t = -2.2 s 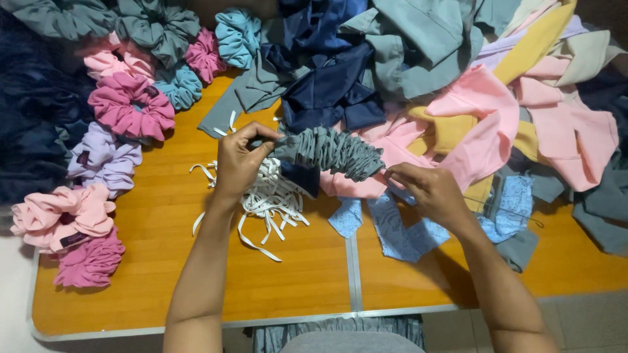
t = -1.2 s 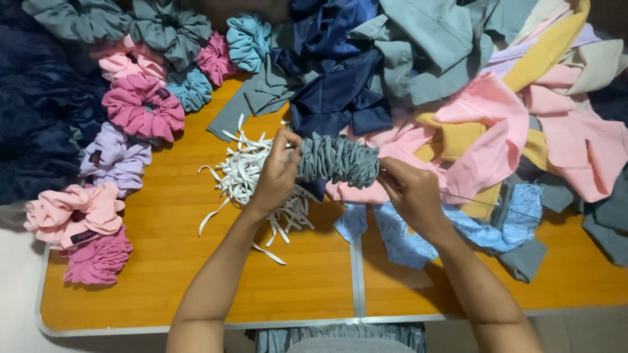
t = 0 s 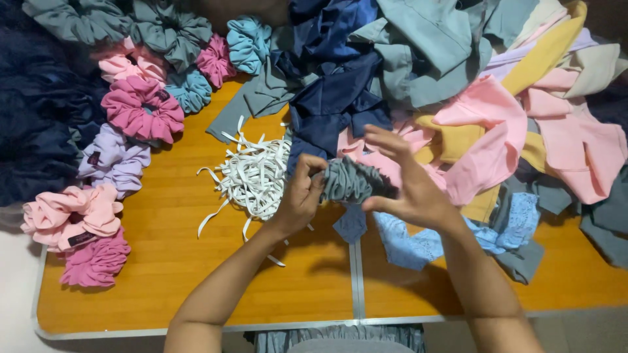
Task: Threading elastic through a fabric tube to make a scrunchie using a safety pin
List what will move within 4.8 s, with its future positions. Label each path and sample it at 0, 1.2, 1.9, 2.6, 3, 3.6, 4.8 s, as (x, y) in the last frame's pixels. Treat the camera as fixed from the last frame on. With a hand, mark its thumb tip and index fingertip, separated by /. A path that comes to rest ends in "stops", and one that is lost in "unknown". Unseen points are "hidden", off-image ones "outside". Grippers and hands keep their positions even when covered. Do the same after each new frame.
grey-green fabric tube: (348, 181) (346, 181) (338, 155) (341, 151) (324, 145) (332, 155) (345, 172)
thin metal wire threading tool: hidden hidden (451, 221) (447, 217) (451, 216) (469, 221) (445, 194)
left hand: (321, 173)/(324, 167) (296, 161)/(301, 154) (322, 157)/(301, 154) (322, 159)/(308, 160) (283, 135)/(271, 140) (290, 154)/(278, 156) (338, 196)/(332, 190)
right hand: (360, 210)/(368, 135) (357, 229)/(355, 155) (381, 188)/(372, 180) (385, 191)/(378, 181) (387, 187)/(380, 178) (403, 193)/(390, 187) (379, 177)/(376, 175)

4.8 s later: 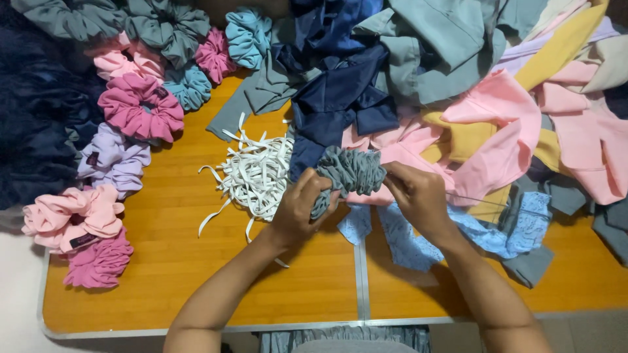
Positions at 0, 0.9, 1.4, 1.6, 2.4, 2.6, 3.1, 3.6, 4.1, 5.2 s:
grey-green fabric tube: (348, 171) (346, 164) (349, 163) (349, 166) (338, 154) (343, 156) (360, 179) (359, 177) (347, 165) (338, 157)
thin metal wire threading tool: (453, 194) (447, 207) (447, 206) (449, 206) (471, 208) (474, 204) (474, 210) (472, 226) (465, 221) (460, 205)
left hand: (341, 196)/(335, 189) (313, 165)/(302, 154) (331, 175)/(323, 169) (335, 183)/(329, 179) (281, 159)/(279, 136) (297, 165)/(289, 150) (334, 179)/(337, 170) (318, 168)/(318, 158) (321, 154)/(311, 155) (310, 159)/(307, 162)
right hand: (384, 176)/(380, 174) (379, 182)/(377, 184) (383, 180)/(381, 180) (383, 181)/(381, 181) (396, 173)/(396, 170) (400, 171)/(399, 166) (397, 165)/(394, 142) (361, 191)/(358, 175) (365, 181)/(358, 162) (361, 159)/(355, 152)

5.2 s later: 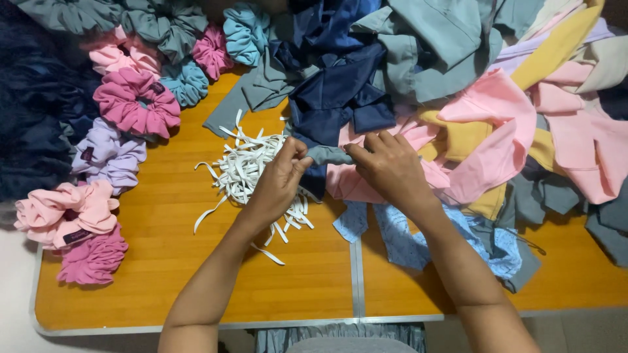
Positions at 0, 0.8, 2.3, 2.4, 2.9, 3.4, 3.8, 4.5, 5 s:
grey-green fabric tube: (336, 155) (331, 161) (334, 170) (333, 166) (332, 172) (337, 164) (334, 158) (345, 163) (305, 123)
thin metal wire threading tool: (456, 204) (455, 206) (454, 203) (452, 204) (452, 201) (452, 204) (463, 205) (465, 216) (467, 202)
left hand: (308, 157)/(306, 160) (303, 146)/(299, 146) (302, 158)/(299, 153) (301, 156)/(299, 153) (301, 156)/(299, 152) (300, 153)/(295, 147) (285, 137)/(276, 132) (315, 160)/(311, 144) (257, 135)/(254, 133)
right hand: (359, 157)/(353, 150) (352, 162)/(350, 158) (353, 172)/(354, 160) (353, 168)/(353, 158) (347, 172)/(351, 162) (344, 169)/(349, 139) (393, 179)/(384, 181) (383, 182)/(379, 189) (418, 157)/(408, 155)

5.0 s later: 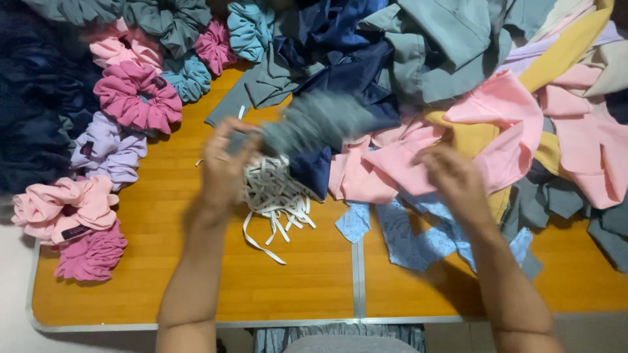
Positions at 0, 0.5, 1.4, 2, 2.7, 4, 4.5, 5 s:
grey-green fabric tube: (309, 123) (309, 161) (321, 147) (320, 175) (331, 164) (353, 178) (350, 183) (347, 180)
thin metal wire threading tool: (472, 206) (475, 189) (479, 202) (484, 218) stops
left hand: (261, 133)/(257, 131) (276, 154)/(265, 151) (221, 132)/(213, 132) (324, 187)/(303, 156) (315, 170)/(302, 161) (349, 172)/(340, 171) (344, 180)/(335, 178) (328, 168)/(309, 160)
right hand: (422, 159)/(412, 157) (403, 160)/(393, 151) (404, 173)/(403, 162) (320, 184)/(314, 152) (341, 149)/(343, 145) (352, 140)/(348, 143) (346, 146)/(345, 149) (344, 166)/(332, 142)

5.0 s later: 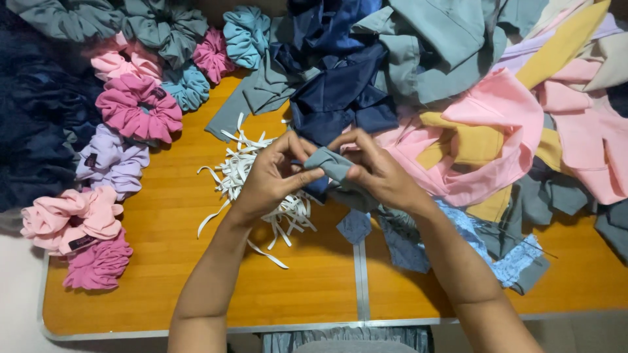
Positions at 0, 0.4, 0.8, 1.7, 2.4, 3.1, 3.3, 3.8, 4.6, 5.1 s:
grey-green fabric tube: (343, 181) (363, 178) (359, 184) (352, 192) (352, 196) (370, 174) (368, 174) (371, 171) (378, 165) (342, 178)
left hand: (324, 170)/(305, 163) (318, 179)/(305, 155) (317, 160)/(303, 152) (342, 180)/(334, 171) (318, 177)/(310, 167) (293, 152)/(275, 143) (286, 148)/(268, 151) (286, 140)/(269, 143) (290, 133)/(271, 108) (337, 163)/(329, 128)
right hand: (340, 168)/(327, 144) (349, 175)/(350, 154) (348, 167)/(352, 159) (343, 162)/(344, 161) (338, 179)/(326, 141) (371, 158)/(369, 139) (371, 152)/(370, 136) (378, 146)/(374, 139) (389, 143)/(384, 130) (345, 208)/(332, 177)

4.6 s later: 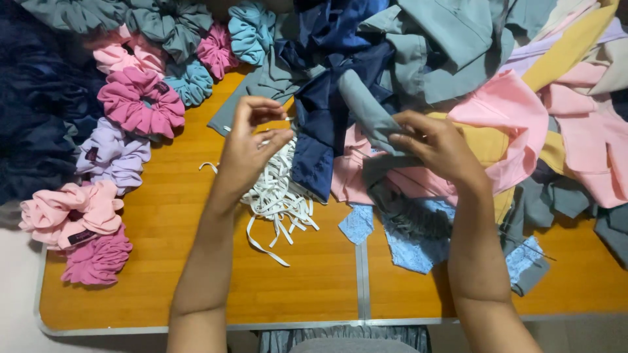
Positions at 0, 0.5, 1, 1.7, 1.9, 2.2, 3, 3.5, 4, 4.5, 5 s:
grey-green fabric tube: (381, 165) (345, 177) (363, 201) (370, 218) (351, 216) (359, 182) (362, 184) (365, 181) (370, 194) (365, 194) (335, 131)
left hand: (295, 131)/(276, 105) (341, 162)/(333, 127) (350, 181)/(359, 159) (342, 203)/(342, 201) (327, 179)/(326, 182) (304, 161)/(291, 145) (316, 139)/(333, 131) (316, 137)/(306, 133) (338, 173)/(313, 171) (321, 156)/(321, 144) (100, 88)/(105, 97)
right hand: (392, 142)/(388, 129) (348, 207)/(335, 176) (361, 173)/(365, 163) (347, 188)/(343, 182) (352, 220)/(327, 150) (369, 182)/(349, 153) (383, 187)/(356, 176) (367, 183)/(358, 143) (353, 164)/(354, 161) (348, 171)/(345, 161) (398, 147)/(398, 140)

